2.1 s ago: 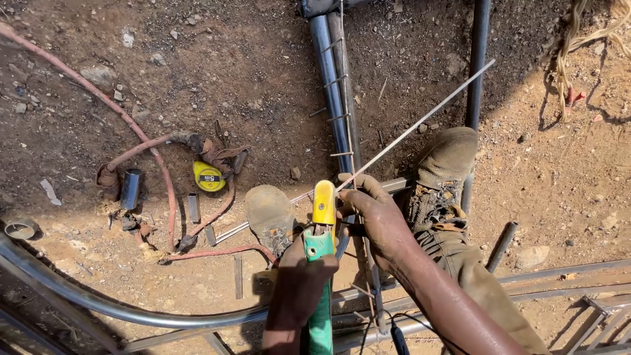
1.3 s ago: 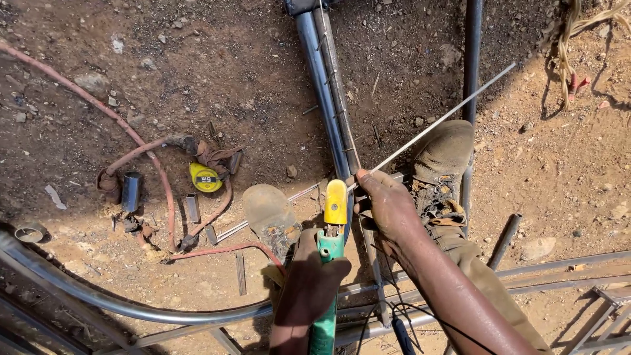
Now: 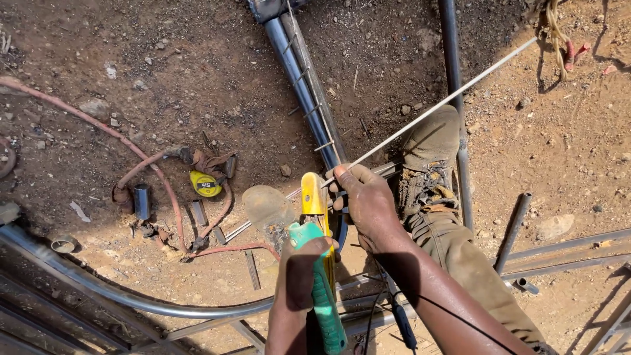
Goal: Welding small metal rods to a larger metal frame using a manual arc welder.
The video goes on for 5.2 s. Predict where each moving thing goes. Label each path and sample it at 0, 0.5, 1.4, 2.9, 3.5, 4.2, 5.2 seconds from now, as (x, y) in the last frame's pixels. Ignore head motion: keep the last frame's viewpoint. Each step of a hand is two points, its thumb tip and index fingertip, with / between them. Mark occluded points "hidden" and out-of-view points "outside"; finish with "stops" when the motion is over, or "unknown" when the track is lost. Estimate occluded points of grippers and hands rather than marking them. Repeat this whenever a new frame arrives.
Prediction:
yellow and green electrode holder: (312, 235) (308, 238) (227, 267) (359, 238) (234, 246) (287, 246) (256, 240)
welding electrode rod: (431, 111) (429, 110) (233, 82) (303, 95) (245, 110) (261, 101) (261, 109)
left hand: (328, 241)/(325, 231) (325, 252)/(336, 256) (268, 272)/(237, 244) (368, 248)/(300, 225) (268, 265)/(267, 253) (337, 267)/(270, 249) (289, 259)/(298, 254)
right hand: (337, 169)/(328, 179) (336, 170)/(326, 177) (324, 172)/(323, 174) (345, 180)/(337, 186) (338, 177)/(326, 182) (335, 175)/(336, 177) (332, 176)/(327, 187)

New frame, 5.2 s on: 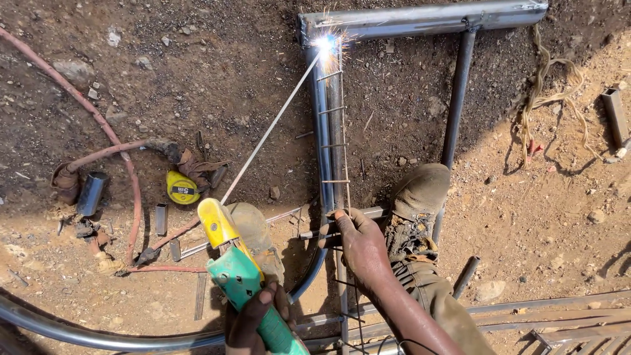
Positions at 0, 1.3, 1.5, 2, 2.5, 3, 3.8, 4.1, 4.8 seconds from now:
yellow and green electrode holder: (234, 264) (294, 275) (293, 276) (288, 278) (290, 280) (295, 272) (297, 265) (287, 274) (296, 264)
welding electrode rod: (273, 125) (295, 120) (293, 122) (288, 123) (292, 122) (296, 119) (297, 118) (290, 113) (299, 114)
left hand: (270, 292)/(277, 287) (338, 308)/(275, 272) (337, 308)/(274, 273) (336, 307)/(273, 278) (337, 309)/(266, 278) (341, 304)/(278, 272) (338, 288)/(279, 261) (335, 309)/(271, 272) (339, 295)/(278, 264)
right hand: (337, 210)/(326, 220) (339, 210)/(333, 212) (338, 211)/(326, 226) (335, 211)/(318, 235) (334, 212)/(337, 208) (332, 211)/(320, 224) (335, 215)/(327, 211) (336, 215)/(329, 213) (338, 215)/(333, 208)

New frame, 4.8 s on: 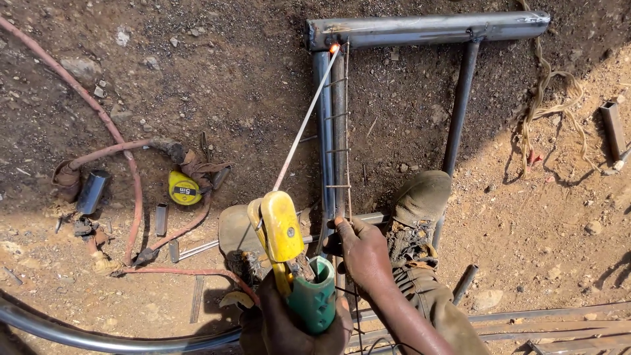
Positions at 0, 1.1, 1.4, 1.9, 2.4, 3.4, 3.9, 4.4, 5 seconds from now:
yellow and green electrode holder: (299, 268) (294, 270) (299, 267) (299, 262) (289, 271) (281, 271) (277, 269) (278, 269) (278, 261)
left hand: (341, 301)/(281, 267) (340, 299)/(276, 272) (342, 301)/(283, 267) (340, 294)/(283, 266) (338, 295)/(266, 267) (332, 306)/(269, 273) (329, 303)/(264, 270) (330, 305)/(265, 265) (327, 297)/(267, 261)
right hand: (341, 220)/(336, 213) (346, 219)/(343, 212) (345, 217)/(336, 218) (344, 216)/(333, 236) (354, 220)/(340, 234) (346, 230)/(330, 234) (346, 229)/(329, 236) (347, 229)/(333, 248) (354, 220)/(342, 253)

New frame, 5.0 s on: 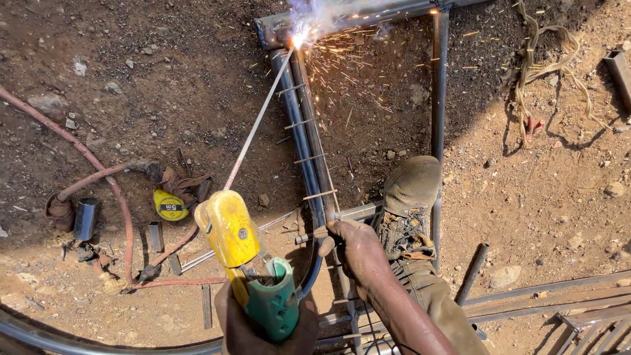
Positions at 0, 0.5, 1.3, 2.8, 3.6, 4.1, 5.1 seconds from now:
right hand: (333, 220)/(323, 255) (338, 218)/(323, 252) (333, 218)/(333, 223) (327, 222)/(321, 254) (329, 220)/(319, 251) (328, 221)/(316, 247) (328, 221)/(311, 228)

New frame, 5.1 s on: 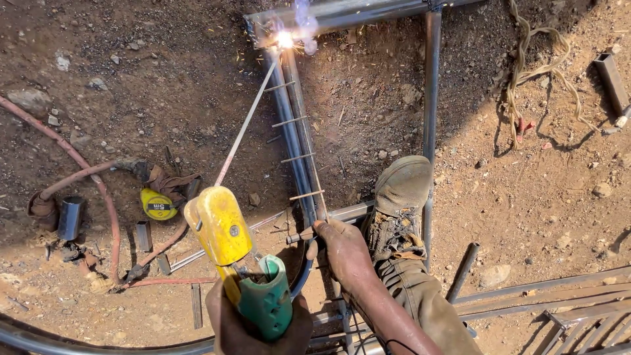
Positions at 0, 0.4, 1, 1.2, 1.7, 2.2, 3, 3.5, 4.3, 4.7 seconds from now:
yellow and green electrode holder: (247, 269) (237, 277) (244, 269) (244, 269) (243, 268) (245, 267) (248, 264) (249, 264) (251, 259) (248, 259)
left hand: (300, 302)/(242, 273) (295, 301)/(233, 274) (299, 304)/(239, 278) (299, 302)/(243, 274) (298, 304)/(240, 273) (300, 302)/(235, 268) (303, 298)/(243, 270) (302, 298)/(242, 272) (304, 293)/(230, 271) (301, 291)/(234, 268)
right hand: (319, 221)/(301, 228) (323, 220)/(311, 212) (323, 218)/(312, 246) (321, 218)/(304, 226) (317, 217)/(310, 250) (313, 214)/(307, 255) (304, 216)/(301, 244) (300, 216)/(301, 258) (302, 216)/(301, 256) (309, 217)/(296, 237)

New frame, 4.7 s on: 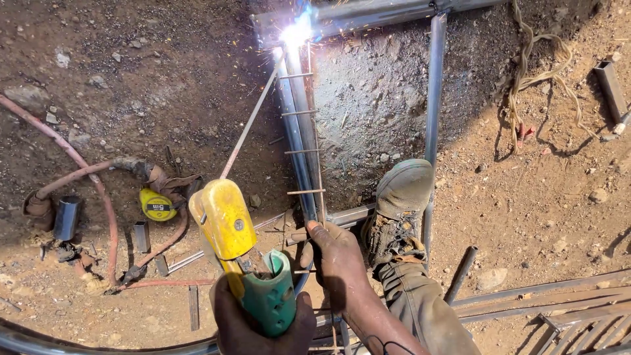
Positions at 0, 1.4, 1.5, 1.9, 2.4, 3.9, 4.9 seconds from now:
yellow and green electrode holder: (250, 263) (264, 264) (262, 264) (265, 260) (263, 258) (262, 256) (238, 254)
left hand: (305, 297)/(237, 273) (307, 295)/(246, 278) (311, 298)/(249, 278) (310, 291)/(249, 267) (313, 289)/(248, 267) (308, 290)/(233, 261) (282, 287)/(265, 274)
right hand: (312, 221)/(299, 242) (320, 222)/(309, 214) (320, 223)/(309, 214) (322, 223)/(309, 215) (324, 221)/(311, 220) (322, 220)/(311, 228) (321, 223)/(314, 243)

